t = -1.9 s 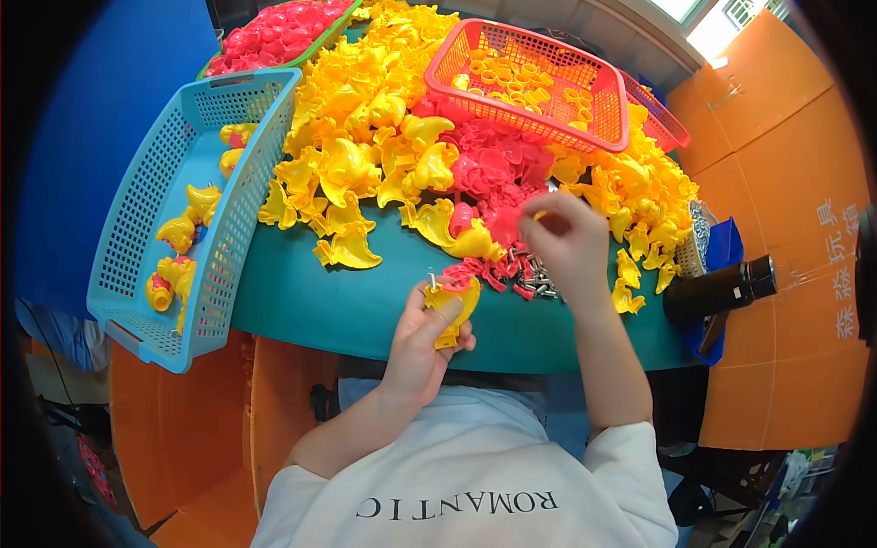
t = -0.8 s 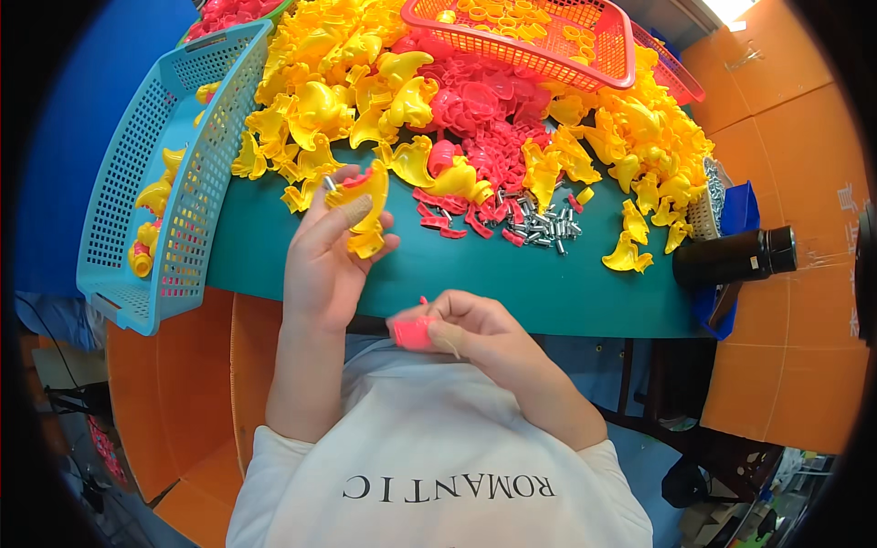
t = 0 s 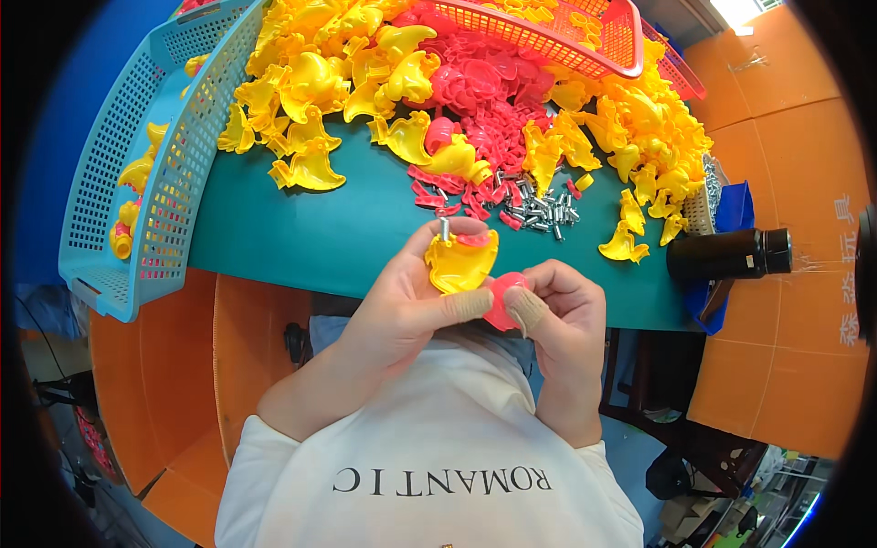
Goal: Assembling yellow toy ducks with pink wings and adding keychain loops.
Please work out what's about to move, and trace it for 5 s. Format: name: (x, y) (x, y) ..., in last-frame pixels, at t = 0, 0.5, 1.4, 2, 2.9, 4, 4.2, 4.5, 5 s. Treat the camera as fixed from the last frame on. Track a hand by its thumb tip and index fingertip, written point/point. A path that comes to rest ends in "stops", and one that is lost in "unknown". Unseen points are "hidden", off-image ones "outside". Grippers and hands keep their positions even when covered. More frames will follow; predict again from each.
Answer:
yellow toy body shell with metal spring: (460, 262) (465, 265) (493, 268) (482, 277) (517, 300) stops
pink oval toy piece: (507, 301) (494, 279) (480, 284) (459, 279) (492, 298) (505, 293) (504, 294) (506, 293) (511, 291)
yellow toy half shell: (622, 247) (622, 247) (622, 247) (622, 243) (604, 296) (557, 317) (554, 316) (554, 317) (560, 313)
left hand: (482, 281)/(478, 225) (429, 224)/(478, 210) (455, 232)/(502, 223) (460, 256)/(481, 252) (502, 286)/(513, 276) (518, 307)/(516, 259) stops
right hand: (516, 294)/(515, 291) (506, 299)/(511, 276) (481, 309)/(488, 296) (622, 260)/(627, 254) (572, 344)/(599, 266) (521, 345)/(568, 280) (517, 343)/(565, 278) (512, 373)/(567, 280) (517, 370)/(572, 272)

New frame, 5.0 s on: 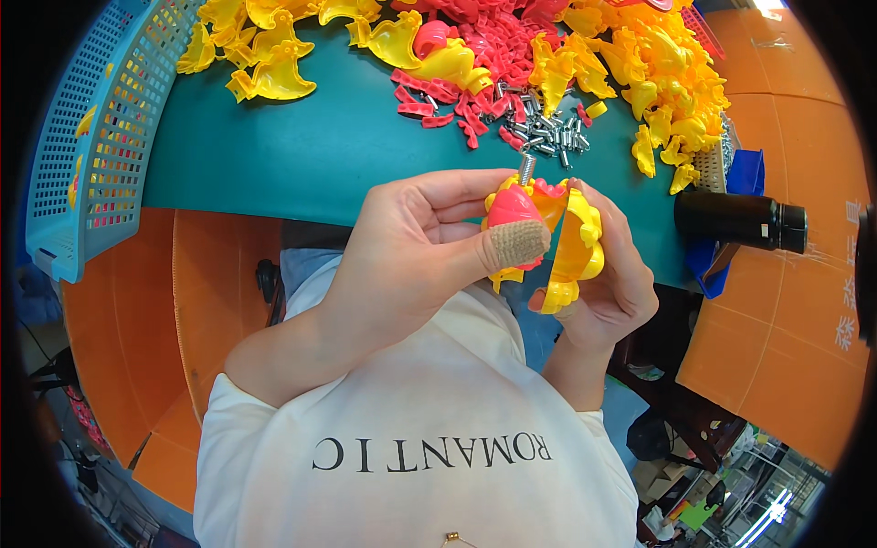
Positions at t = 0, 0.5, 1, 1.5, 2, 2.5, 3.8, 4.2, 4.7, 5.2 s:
yellow toy body shell with metal spring: (528, 226) (529, 226) (529, 224) (529, 223) (531, 259) (526, 260) (554, 287) (518, 268) (496, 216) (472, 206)
pink oval toy piece: (514, 216) (516, 216) (518, 216) (519, 215) (544, 261) (540, 280) (562, 289) (521, 267) (498, 215) hidden
yellow toy half shell: (577, 249) (577, 252) (580, 251) (572, 250) (581, 255) (597, 259) (602, 347) (575, 311) (564, 210) (510, 157)
right hand: (515, 317)/(590, 200) (521, 322)/(601, 204) (534, 295)/(601, 208) (530, 286)/(591, 206) (516, 299)/(581, 222) (553, 340)/(582, 217) (546, 372)/(598, 240) (502, 336)/(536, 217) (524, 268)/(508, 165) (454, 238)/(475, 173)

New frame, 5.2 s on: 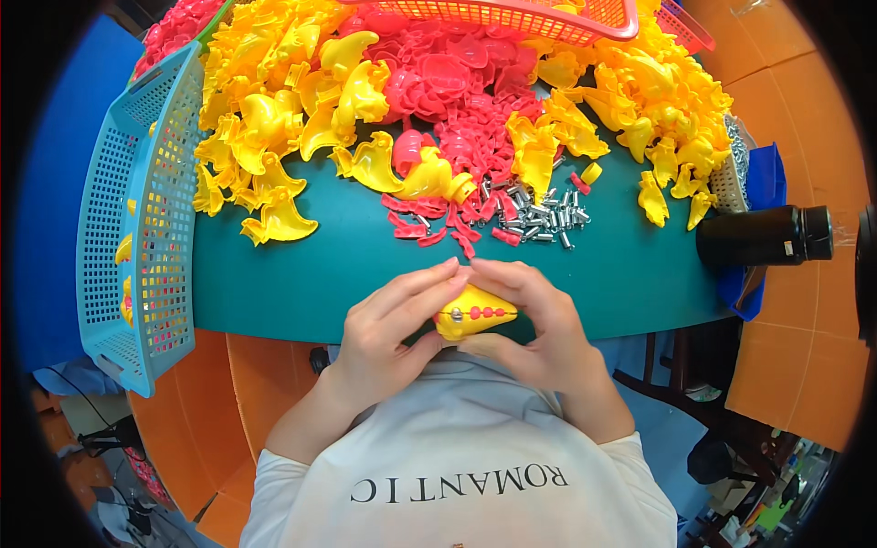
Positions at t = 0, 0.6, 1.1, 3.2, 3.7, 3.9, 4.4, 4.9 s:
yellow toy body shell with metal spring: (474, 314) (467, 321) (448, 323) (447, 312) (440, 310) (413, 307) (425, 367) (94, 281)
yellow toy half shell: (476, 300) (465, 305) (448, 308) hidden (439, 295) (416, 289) (430, 346) hidden
yellow plastic ring: (591, 174) (591, 174) (600, 166) hidden hidden hidden (476, 369) hidden
left hand: (445, 333)/(463, 283) (455, 347)/(460, 290) (453, 346)/(443, 298) (444, 336)/(445, 305) (442, 342)/(426, 297) (429, 348)/(397, 285) (436, 425)/(403, 336) (94, 275)/(61, 280)
right hand: (462, 345)/(470, 286) (477, 342)/(478, 299) (588, 178)/(600, 157) (452, 331)/(454, 307) (448, 342)/(458, 301) (445, 344)/(445, 288) (459, 391)/(474, 355) (600, 98)/(614, 69)

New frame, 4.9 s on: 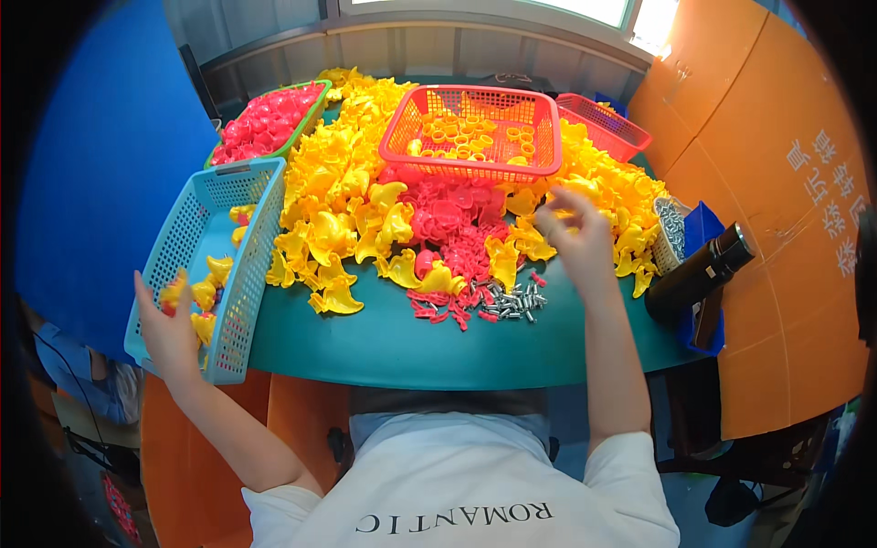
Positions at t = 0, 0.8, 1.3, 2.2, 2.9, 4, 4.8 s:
large red plastic basket: (473, 134) (497, 147) (524, 255) (522, 229) (515, 193) (463, 194) (465, 179)
bunch of yellow plastic rings: (469, 137) (492, 186) (505, 282) (511, 251) (501, 212) (457, 234) (468, 215)
small yellow plastic part: (414, 147) hidden hidden (507, 208) (495, 179) (611, 121) hidden
left hand: (179, 287)/(141, 275) (361, 251)/(348, 223) (456, 299)/(445, 254) (475, 281)/(451, 233) (461, 238)/(442, 201) (382, 242)/(382, 229) (399, 241)/(387, 220)
right hand: (543, 216)/(555, 194) (604, 202)/(589, 195) (536, 228)/(544, 206) (501, 188)/(479, 179) (497, 146)/(512, 168) (610, 116)/(606, 114) (611, 55)/(608, 62)

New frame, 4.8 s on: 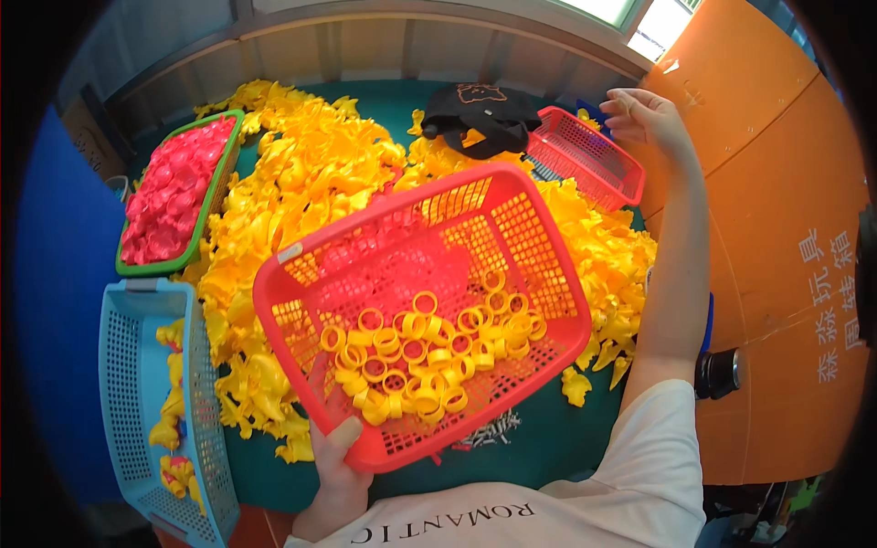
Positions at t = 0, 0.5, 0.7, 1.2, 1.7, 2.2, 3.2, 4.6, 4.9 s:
large red plastic basket: (421, 315) (451, 317) (494, 344) (663, 389) (680, 382) (674, 374) (659, 407) (659, 408) (649, 409)
bunch of yellow plastic rings: (428, 356) (455, 325) (478, 344) (630, 383) (647, 384) (642, 369) (613, 381) (573, 376) (561, 382)
left hand: (356, 429)/(332, 363) (362, 417)/(353, 358) (372, 409)/(379, 356) (505, 441)/(519, 431) (593, 389)/(607, 369) (535, 406)/(533, 394) (594, 432)/(543, 379) (561, 433)/(572, 420) (560, 426)/(577, 414)
right hand: (619, 94)/(610, 98) (620, 285)/(585, 260) (646, 357)/(607, 317) (733, 445)/(724, 407) (742, 451)/(735, 412) (734, 429)/(728, 392) (693, 439)/(717, 394) (662, 469)/(713, 413) (639, 476)/(701, 429)

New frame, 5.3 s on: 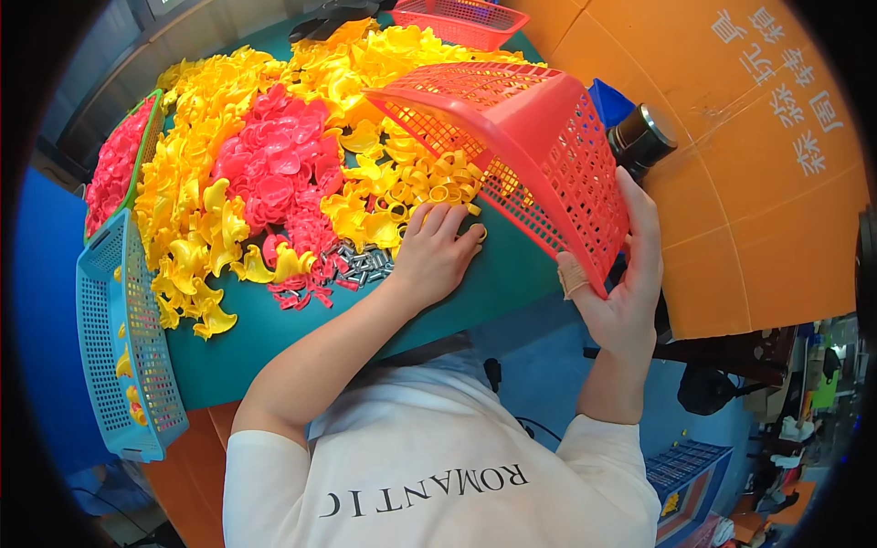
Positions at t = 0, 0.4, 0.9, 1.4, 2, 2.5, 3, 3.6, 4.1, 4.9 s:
large red plastic basket: (514, 162) (540, 151) (443, 69) (287, 62) (299, 75) stops
bunch of yellow plastic rings: (436, 184) (436, 184) (436, 184) (436, 184) (434, 217) (435, 221) (434, 221) (449, 214) stops
left hand: (475, 248)/(479, 230) (474, 247)/(473, 233) (480, 279)/(492, 264) (479, 295)/(494, 280) (395, 243)/(397, 234) (416, 262)/(417, 253) (407, 232)/(402, 223) (435, 253)/(428, 248) (347, 275)/(338, 276) (327, 295)/(320, 281)
right hand: (566, 251)/(619, 173) (582, 264)/(652, 193) (541, 72)/(552, 42) (354, 0)/(348, 14) (457, 206)/(456, 193) (457, 204)/(456, 191) (447, 196)/(445, 187) outside outside outside

